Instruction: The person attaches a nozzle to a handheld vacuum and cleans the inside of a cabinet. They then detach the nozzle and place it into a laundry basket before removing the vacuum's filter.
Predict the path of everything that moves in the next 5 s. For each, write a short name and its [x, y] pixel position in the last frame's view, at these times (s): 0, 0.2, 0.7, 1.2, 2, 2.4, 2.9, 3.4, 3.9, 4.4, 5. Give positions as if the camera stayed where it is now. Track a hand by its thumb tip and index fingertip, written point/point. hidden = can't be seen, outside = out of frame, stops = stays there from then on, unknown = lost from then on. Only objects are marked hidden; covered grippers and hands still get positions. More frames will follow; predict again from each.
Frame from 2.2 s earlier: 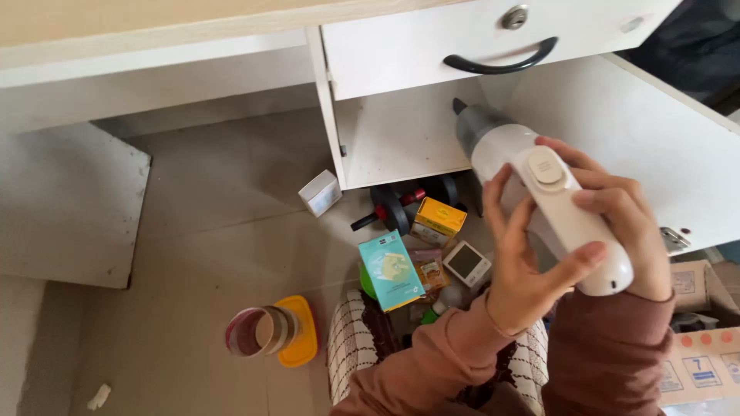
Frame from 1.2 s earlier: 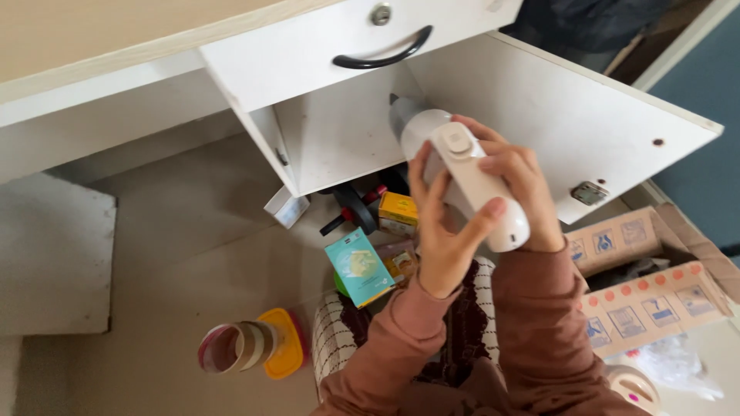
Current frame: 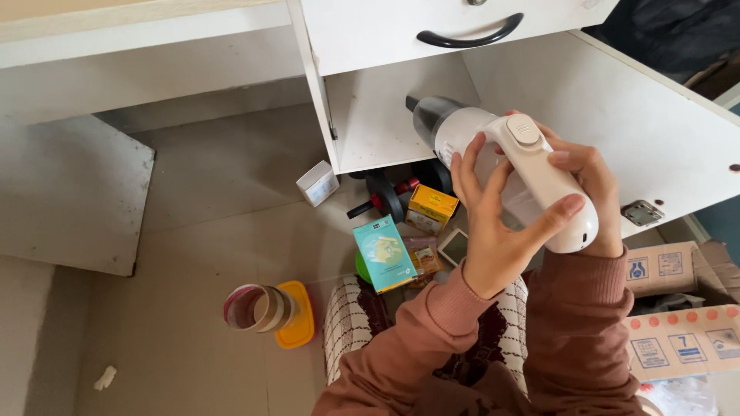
white handheld vacuum: [503, 162] [500, 161] [493, 159] [481, 166] [445, 166] [433, 169] [434, 172] [447, 188] [456, 207] [469, 246] [467, 241]
left hand: [576, 214]/[523, 162] [573, 212]/[518, 159] [579, 207]/[513, 157] [556, 213]/[496, 162] [521, 211]/[463, 166] [508, 207]/[451, 167] [514, 215]/[451, 169] [536, 235]/[464, 183] [556, 263]/[474, 204] [578, 317]/[485, 244] [568, 304]/[484, 240]
right hand: [564, 152]/[515, 118] [573, 152]/[519, 125] [562, 147]/[511, 122] [539, 151]/[487, 121] [495, 154]/[450, 127] [480, 155]/[435, 134] [487, 159]/[440, 139] [498, 177]/[450, 146] [514, 203]/[457, 163] [532, 250]/[468, 198] [528, 241]/[467, 196]

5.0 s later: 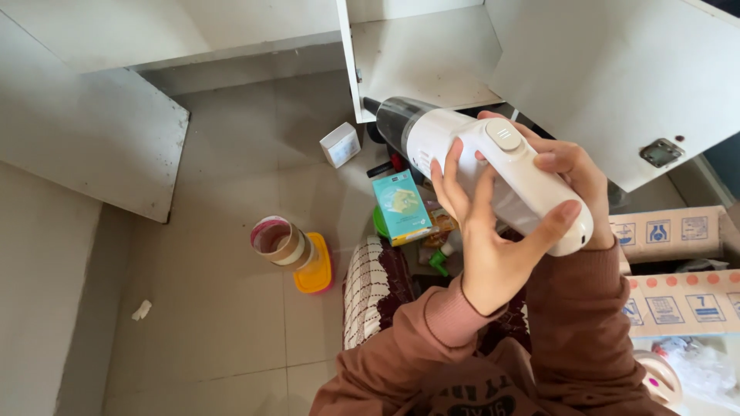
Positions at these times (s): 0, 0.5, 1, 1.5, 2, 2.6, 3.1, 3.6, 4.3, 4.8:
white handheld vacuum: [481, 163] [464, 126] [466, 116] [479, 111] [483, 109] [500, 109] [505, 105] [517, 109] [535, 110] [513, 115]
left hand: [574, 216]/[497, 162] [545, 169]/[483, 128] [549, 160]/[485, 117] [559, 156]/[493, 113] [566, 157]/[498, 113] [587, 154]/[516, 111] [590, 148]/[522, 107] [594, 160]/[533, 113] [608, 173]/[555, 121] [552, 168]/[527, 114]
right hand: [539, 156]/[484, 125] [516, 119]/[466, 113] [521, 108]/[473, 105] [530, 99]/[488, 104] [532, 112]/[526, 112] [550, 116]/[549, 110] [554, 112]/[551, 104] [568, 119]/[571, 122] [563, 141]/[582, 122] [548, 130]/[540, 112]

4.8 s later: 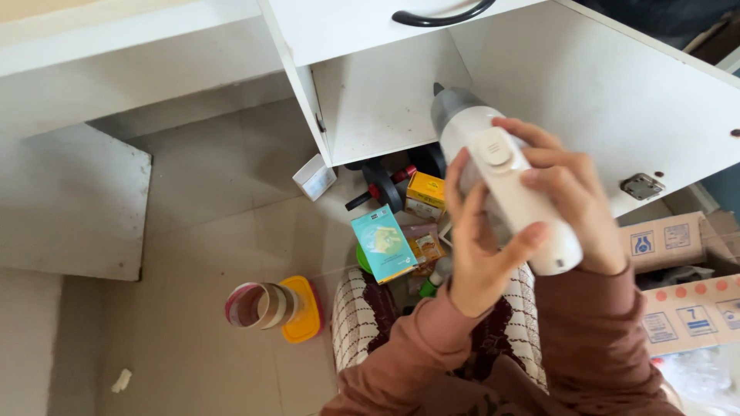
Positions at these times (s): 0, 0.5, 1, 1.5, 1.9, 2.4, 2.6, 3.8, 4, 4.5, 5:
white handheld vacuum: [491, 168] [416, 174] [412, 173] [409, 169] [406, 159] [403, 175] [431, 204] [556, 199] [569, 200] [557, 202] [531, 203]
left hand: [541, 230]/[505, 162] [389, 253]/[395, 186] [367, 250]/[388, 188] [346, 243]/[377, 190] [341, 220]/[371, 174] [351, 248]/[376, 189] [434, 282]/[425, 213] [635, 291]/[579, 196] [661, 298]/[594, 202] [664, 288]/[584, 198] [628, 278]/[553, 199]
right hand: [530, 183]/[520, 162] [400, 215]/[394, 188] [382, 216]/[385, 196] [367, 209]/[378, 194] [362, 193]/[375, 184] [370, 221]/[376, 196] [441, 250]/[424, 212] [641, 243]/[616, 234] [672, 219]/[635, 249] [646, 225]/[618, 227] [619, 259]/[600, 246]

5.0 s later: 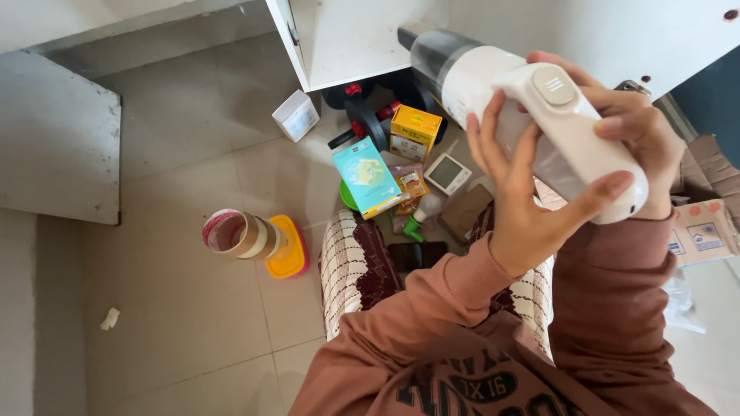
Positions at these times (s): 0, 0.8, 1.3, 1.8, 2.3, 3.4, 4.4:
white handheld vacuum: [523, 112] [485, 114] [467, 120] [443, 125] [432, 131] [467, 156] [520, 161]
left hand: [616, 192]/[546, 112] [579, 183]/[503, 120] [568, 184]/[484, 122] [552, 184]/[460, 125] [546, 188]/[447, 131] [600, 224]/[487, 155] [638, 256]/[539, 170]
right hand: [612, 152]/[593, 143] [557, 116]/[505, 102] [541, 123]/[480, 108] [518, 124]/[457, 110] [516, 132]/[478, 138] [561, 212]/[543, 172] [628, 240]/[593, 180]

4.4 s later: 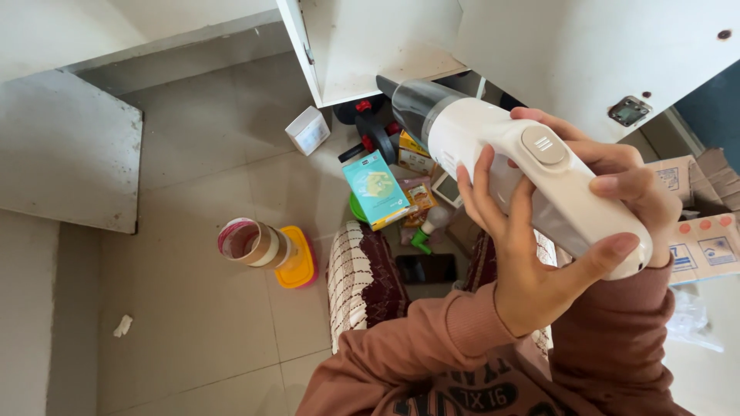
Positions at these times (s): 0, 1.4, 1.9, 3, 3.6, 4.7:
white handheld vacuum: [513, 166] [576, 170] [578, 177] [512, 149] [517, 145] [499, 169]
left hand: [628, 256]/[535, 175] [662, 284]/[601, 177] [665, 295]/[601, 181] [562, 242]/[520, 169] [568, 233]/[522, 161] [532, 263]/[498, 183]
right hand: [612, 238]/[578, 182] [656, 242]/[637, 216] [655, 247]/[646, 224] [548, 188]/[524, 166] [574, 189]/[553, 157] [509, 157]/[477, 194]

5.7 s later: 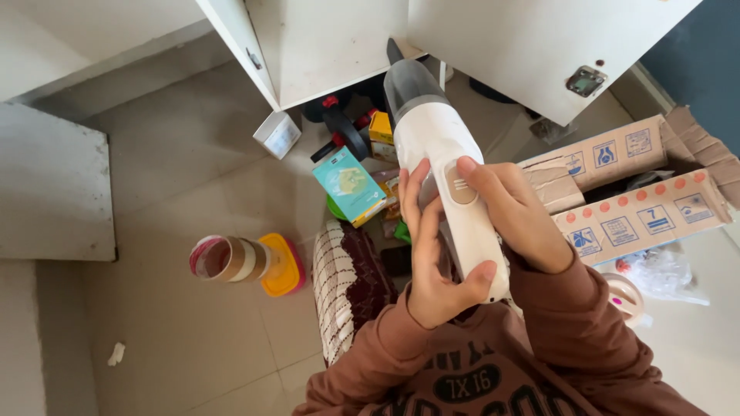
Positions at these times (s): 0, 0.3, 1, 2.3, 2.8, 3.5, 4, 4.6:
white handheld vacuum: [447, 169] [455, 185] [477, 176] [460, 258] [467, 280] [523, 210] [529, 193] [535, 189]
white cabinet door: [543, 40] [543, 40] [543, 40] [510, 69] [457, 76] [438, 67] stops
left hand: [495, 264]/[454, 193] [490, 272]/[459, 193] [480, 175]/[474, 149] [467, 267]/[461, 237] [479, 293]/[471, 253] [576, 273]/[536, 205] [594, 288]/[534, 230] [559, 245]/[521, 224]
right hand: [466, 162]/[453, 203] [479, 168]/[459, 210] [523, 154]/[512, 141] [504, 161]/[528, 143] [457, 168]/[465, 159] [549, 226]/[528, 218] [550, 226]/[520, 216] [550, 212]/[524, 210]

